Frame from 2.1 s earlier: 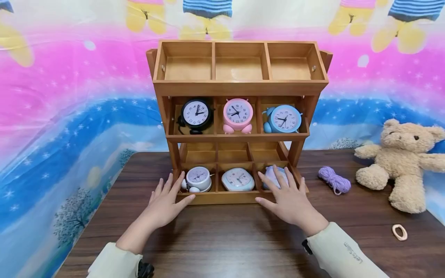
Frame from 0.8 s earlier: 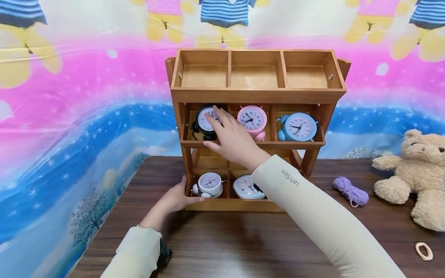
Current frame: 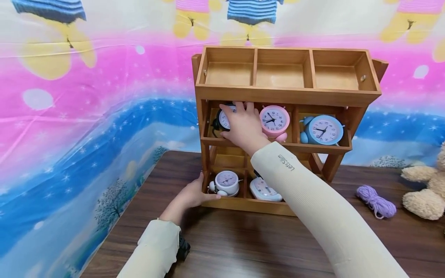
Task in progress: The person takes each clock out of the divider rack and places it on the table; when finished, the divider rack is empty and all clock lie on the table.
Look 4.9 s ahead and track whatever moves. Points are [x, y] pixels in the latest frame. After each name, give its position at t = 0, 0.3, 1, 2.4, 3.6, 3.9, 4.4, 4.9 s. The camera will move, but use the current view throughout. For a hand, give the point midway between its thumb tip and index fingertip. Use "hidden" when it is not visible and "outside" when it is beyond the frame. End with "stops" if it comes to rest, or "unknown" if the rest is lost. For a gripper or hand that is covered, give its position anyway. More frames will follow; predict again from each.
black twin-bell alarm clock: [228, 119] [229, 118] [231, 114] [230, 178] [220, 221] stops
right hand: [216, 120] [217, 119] [218, 114] [220, 174] [209, 216] stops

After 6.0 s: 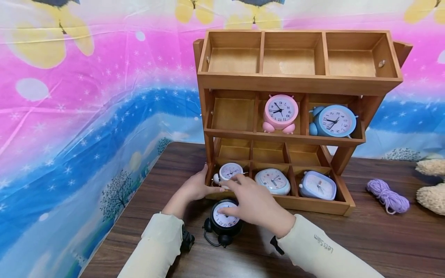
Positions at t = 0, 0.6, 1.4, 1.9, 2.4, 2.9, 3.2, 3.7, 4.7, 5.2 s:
pink twin-bell alarm clock: [281, 111] [281, 111] [281, 111] [280, 111] [280, 111] [279, 109] [281, 106] [282, 106] [282, 152] [277, 184]
right hand: [216, 194] [236, 146] [265, 111] [268, 111] [265, 113] [264, 110] [265, 106] [266, 104] [271, 150] [266, 181]

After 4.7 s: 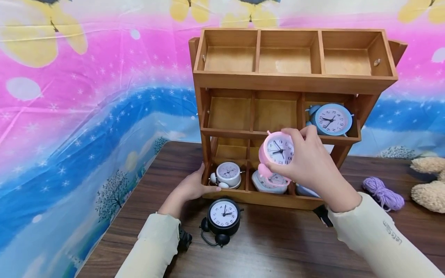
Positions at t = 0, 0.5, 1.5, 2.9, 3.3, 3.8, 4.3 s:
pink twin-bell alarm clock: [279, 151] [274, 183] [272, 213] [273, 217] stops
right hand: [268, 149] [263, 180] [261, 207] [261, 212] [262, 213] [262, 199] [271, 164]

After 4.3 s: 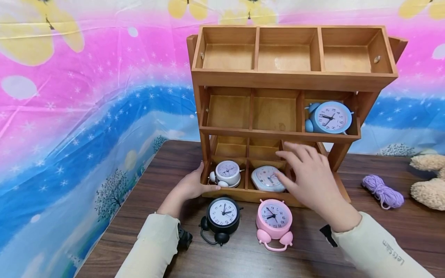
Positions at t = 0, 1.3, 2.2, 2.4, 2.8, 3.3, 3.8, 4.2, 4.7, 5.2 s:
blue twin-bell alarm clock: [331, 117] [329, 118] [329, 115] [331, 113] [334, 111] [337, 116] [336, 128] [338, 150] [332, 194] [327, 218]
right hand: [270, 163] [312, 113] [313, 110] [314, 108] [317, 104] [320, 105] [319, 120] [321, 143] [312, 185] [310, 207]

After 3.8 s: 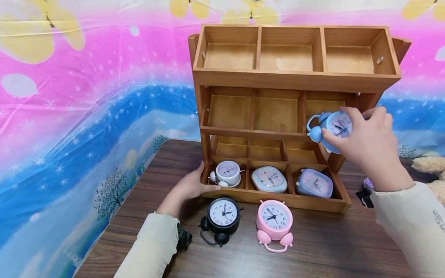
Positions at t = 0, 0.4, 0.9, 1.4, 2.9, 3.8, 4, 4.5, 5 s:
blue twin-bell alarm clock: [338, 129] [341, 151] [333, 196] [329, 219] [331, 226] [331, 220] stops
right hand: [321, 121] [323, 144] [313, 186] [311, 208] [307, 210] [235, 175] [226, 172] [216, 168] [215, 169]

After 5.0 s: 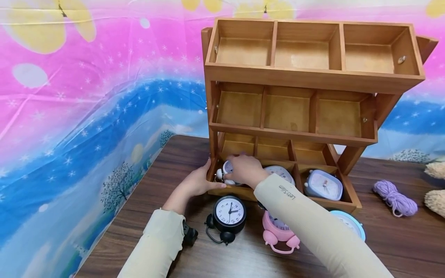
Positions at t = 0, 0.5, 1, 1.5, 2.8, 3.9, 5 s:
white twin-bell alarm clock: [234, 171] [234, 168] [234, 166] [237, 178] [221, 256] stops
right hand: [221, 167] [222, 163] [222, 160] [225, 175] [206, 258] [202, 258] [242, 184]

